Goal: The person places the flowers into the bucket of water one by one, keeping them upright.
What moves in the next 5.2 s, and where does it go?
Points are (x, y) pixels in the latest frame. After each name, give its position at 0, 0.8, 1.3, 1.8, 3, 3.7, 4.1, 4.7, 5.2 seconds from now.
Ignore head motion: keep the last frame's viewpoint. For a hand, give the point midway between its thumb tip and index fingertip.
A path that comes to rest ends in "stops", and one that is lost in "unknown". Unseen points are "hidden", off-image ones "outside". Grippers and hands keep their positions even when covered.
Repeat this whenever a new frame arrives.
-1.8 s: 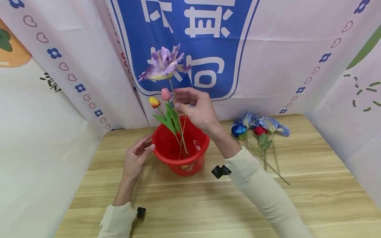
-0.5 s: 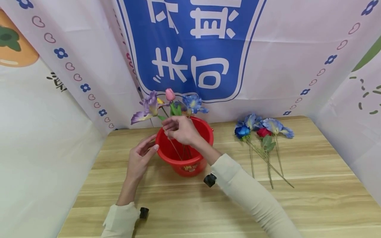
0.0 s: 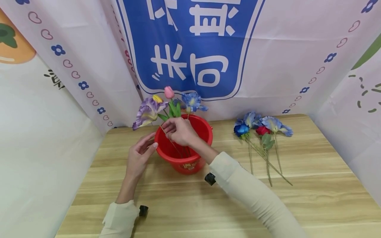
purple iris flower: (149, 112) (147, 119) stops
right hand: (160, 132) (159, 133) (162, 131) (188, 123) (251, 134) (251, 141) (248, 144) (247, 146) (249, 143)

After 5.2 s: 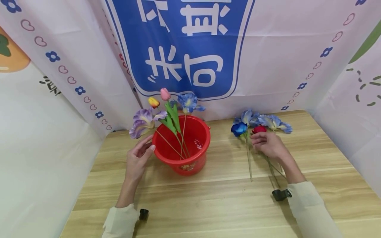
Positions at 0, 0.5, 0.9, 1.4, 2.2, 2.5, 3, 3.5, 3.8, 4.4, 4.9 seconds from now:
dark blue rose: (239, 130) (241, 119) (250, 107) (253, 101) (246, 86) (245, 75) (231, 63) (210, 78) (206, 84) (196, 92) (202, 107)
right hand: (247, 142) (245, 137) (247, 129) (244, 124) (232, 112) (228, 103) (212, 90) (199, 101) (197, 107) (190, 113) (194, 116)

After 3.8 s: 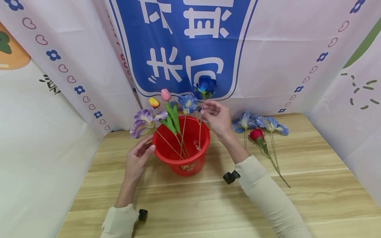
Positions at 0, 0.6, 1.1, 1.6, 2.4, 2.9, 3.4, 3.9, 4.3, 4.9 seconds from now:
dark blue rose: (206, 85) (196, 93) (201, 108) stops
light blue iris flower: (245, 122) (245, 122) (245, 122) (245, 122) (245, 122) (245, 122) (245, 122) (241, 122) (241, 123) (237, 112)
right hand: (197, 107) (191, 113) (194, 117) (214, 120) (232, 127) (241, 130) (242, 133) (241, 135) (240, 138) (237, 132)

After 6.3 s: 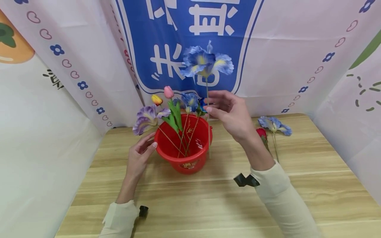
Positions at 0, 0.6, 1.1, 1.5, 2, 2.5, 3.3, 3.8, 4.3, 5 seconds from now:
light blue iris flower: (206, 63) (192, 50) (182, 55) (171, 64) (160, 85) (162, 99) stops
right hand: (202, 101) (188, 91) (180, 93) (171, 99) (164, 112) (167, 124) (170, 126) (195, 120) (238, 118) (276, 128)

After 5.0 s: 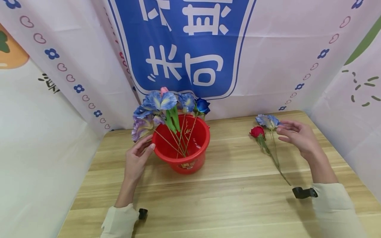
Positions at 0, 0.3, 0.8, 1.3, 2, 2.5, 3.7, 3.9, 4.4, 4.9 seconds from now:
light blue iris flower: (269, 122) (269, 122) (269, 122) (269, 123) (271, 115) (268, 105) (231, 76) (224, 73) (203, 70) (183, 74)
right hand: (273, 126) (276, 131) (274, 135) (269, 136) (269, 132) (262, 125) (223, 104) (215, 102) (196, 99) (178, 100)

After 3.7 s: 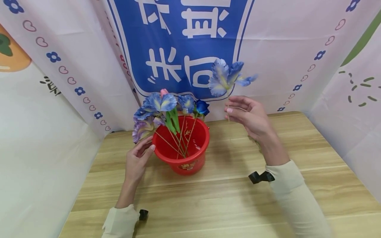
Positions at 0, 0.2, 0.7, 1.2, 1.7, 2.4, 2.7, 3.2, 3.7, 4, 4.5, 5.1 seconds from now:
light blue iris flower: (229, 77) (222, 75) (202, 72) (183, 76) (178, 84) (183, 97) (181, 100) stops
right hand: (222, 105) (215, 103) (196, 100) (177, 102) (174, 107) (175, 118) (174, 121) (174, 121) (185, 120) (200, 118) (228, 122) (256, 131)

